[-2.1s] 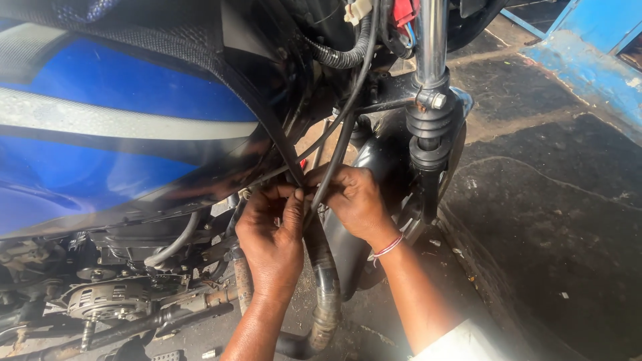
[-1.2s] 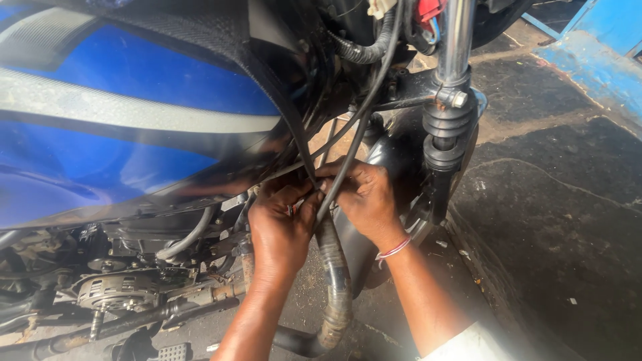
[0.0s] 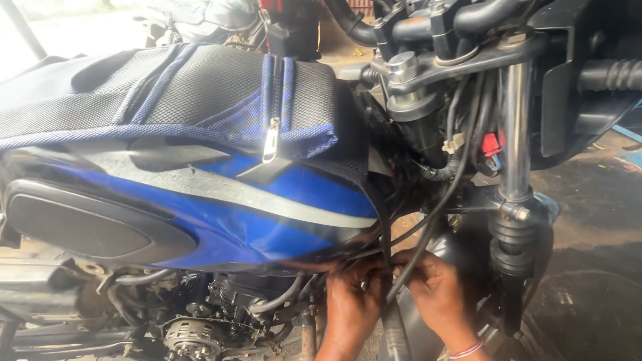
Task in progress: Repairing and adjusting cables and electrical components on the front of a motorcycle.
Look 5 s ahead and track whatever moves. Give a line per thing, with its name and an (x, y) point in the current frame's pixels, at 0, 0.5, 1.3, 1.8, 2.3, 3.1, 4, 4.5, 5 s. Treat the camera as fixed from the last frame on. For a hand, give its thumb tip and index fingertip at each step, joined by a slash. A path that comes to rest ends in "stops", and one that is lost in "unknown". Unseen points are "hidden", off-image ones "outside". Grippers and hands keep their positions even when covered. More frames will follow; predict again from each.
black tank cover strap: (385, 236) (369, 259) (359, 248) (381, 250) (392, 227) hidden (387, 259) (371, 257) (356, 256)
left hand: (381, 275)/(387, 264) (377, 292)/(374, 281) (369, 292)/(361, 273) (375, 293)/(373, 288) (363, 288)/(364, 282) (346, 306)/(348, 289) (361, 315)/(367, 304) (355, 306)/(357, 297) (364, 294)/(361, 281)
right hand: (401, 273)/(396, 260) (397, 288)/(388, 271) (382, 287)/(381, 278) (389, 302)/(388, 292) (381, 294)/(380, 287) (371, 301)/(369, 293) (381, 314)/(378, 301) (393, 298)/(390, 283) (378, 291)/(375, 279)

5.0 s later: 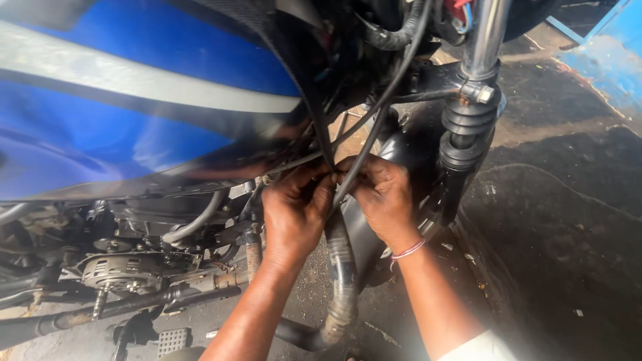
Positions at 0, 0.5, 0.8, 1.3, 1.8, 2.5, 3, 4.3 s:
black tank cover strap: (323, 140) (305, 134) (294, 132) (286, 132) (291, 129) (286, 126) (315, 107) (344, 134)
left hand: (332, 179)/(329, 166) (330, 165)/(336, 157) (330, 162)/(334, 158) (324, 155)/(327, 149) (323, 159)/(327, 151) (324, 155)/(330, 150) (338, 146)/(336, 138) (307, 180)/(302, 170)
right hand: (344, 180)/(342, 168) (332, 163)/(329, 152) (339, 154)/(329, 152) (335, 145)/(333, 143) (338, 156)/(336, 151) (336, 149)/(333, 142) (346, 146)/(344, 136) (339, 177)/(342, 168)

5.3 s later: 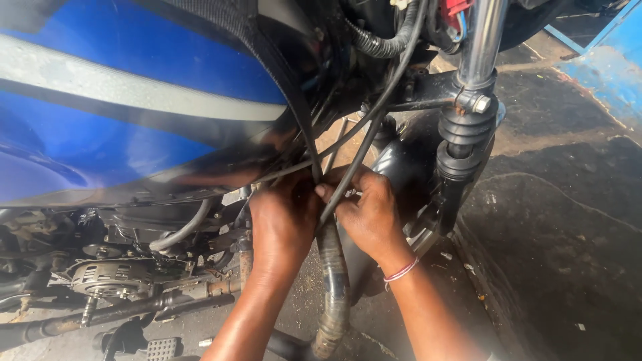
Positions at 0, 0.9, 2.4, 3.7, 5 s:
black tank cover strap: (309, 142) (310, 119) (293, 139) (294, 144) (298, 132)
left hand: (306, 188)/(304, 172) (276, 176)/(282, 178) (268, 214)/(273, 204) (312, 196)/(300, 168) (311, 186)/(309, 178)
right hand: (333, 189)/(329, 178) (329, 176)/(331, 161) (341, 187)/(337, 184) (329, 190)/(326, 191) (354, 165)/(349, 166)

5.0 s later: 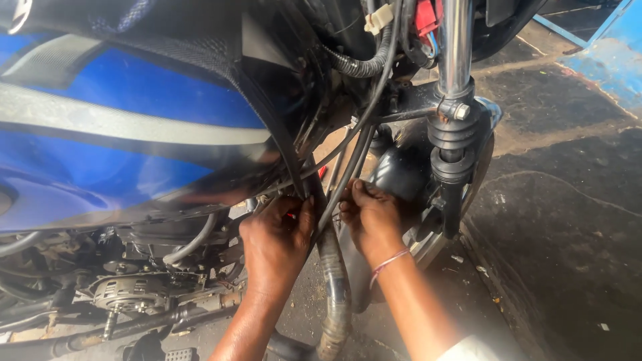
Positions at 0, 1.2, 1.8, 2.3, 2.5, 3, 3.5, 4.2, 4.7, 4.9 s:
black tank cover strap: (290, 160) (284, 171) (278, 157) (288, 164) (290, 167) (289, 172) (278, 176) (277, 176) (275, 185) (267, 184)
left hand: (305, 209)/(304, 202) (318, 208)/(303, 207) (293, 203)/(298, 215) (271, 204)/(278, 210) (273, 209)/(265, 214) (277, 207)/(270, 204) (308, 216)/(291, 198) (298, 218)/(294, 223) (296, 238)/(296, 237) (289, 239)/(291, 236)
right hand: (351, 185)/(346, 186) (319, 210)/(319, 213) (310, 211)/(303, 201) (319, 192)/(317, 198) (314, 194)/(315, 200) (311, 198)/(310, 203) (312, 197)/(311, 196) (311, 200)/(310, 196) (305, 206)/(305, 205) (305, 209)/(303, 204)

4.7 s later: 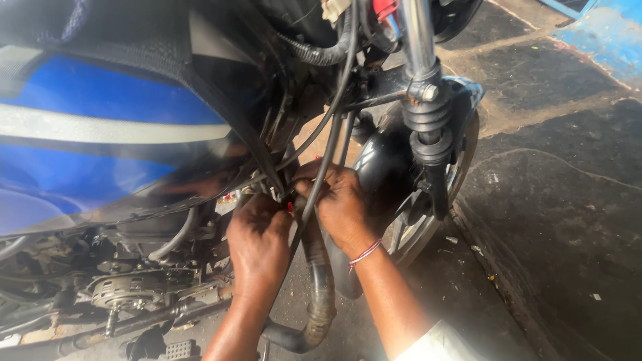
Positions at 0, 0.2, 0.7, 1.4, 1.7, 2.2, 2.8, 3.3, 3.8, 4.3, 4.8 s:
black tank cover strap: (263, 160) (255, 159) (264, 160) (267, 146) (264, 150) (264, 147) (282, 145) (295, 145) (285, 152) (308, 156) (321, 158)
left hand: (283, 213)/(283, 213) (276, 214)/(278, 212) (280, 215)/(285, 201) (294, 229)/(299, 217) (286, 221)/(291, 211) (288, 206)/(292, 205) (303, 198)/(303, 191) (298, 200)/(307, 190) (306, 187)/(305, 182) (317, 207)/(312, 195) (313, 206)/(315, 192)
right hand: (293, 183)/(293, 181) (293, 185)/(292, 181) (298, 186)/(299, 181) (313, 208)/(302, 212) (306, 209)/(296, 210) (305, 209)/(297, 204) (319, 187)/(316, 183) (324, 194)/(324, 190) (329, 206)/(322, 205) (333, 206)/(327, 201) (330, 208)/(328, 197)

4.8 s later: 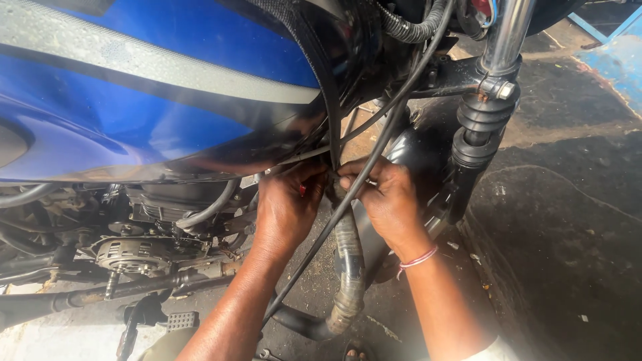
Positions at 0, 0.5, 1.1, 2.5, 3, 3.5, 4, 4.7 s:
black tank cover strap: (334, 130) (344, 143) (349, 144) (357, 142) (352, 147) (346, 143) (346, 132) (311, 130)
left hand: (324, 181)/(327, 166) (323, 185)/(324, 175) (322, 190)/(328, 175) (335, 195)/(346, 178) (336, 194)/(340, 182) (329, 191)/(332, 183) (322, 174)/(326, 170) (350, 180)/(354, 159)
right hand: (341, 183)/(339, 172) (345, 181)/(345, 178) (342, 208)/(344, 199) (361, 195)/(357, 183) (380, 183)/(378, 186) (385, 147)/(386, 151) (378, 157)/(384, 160) (354, 185)/(355, 177)

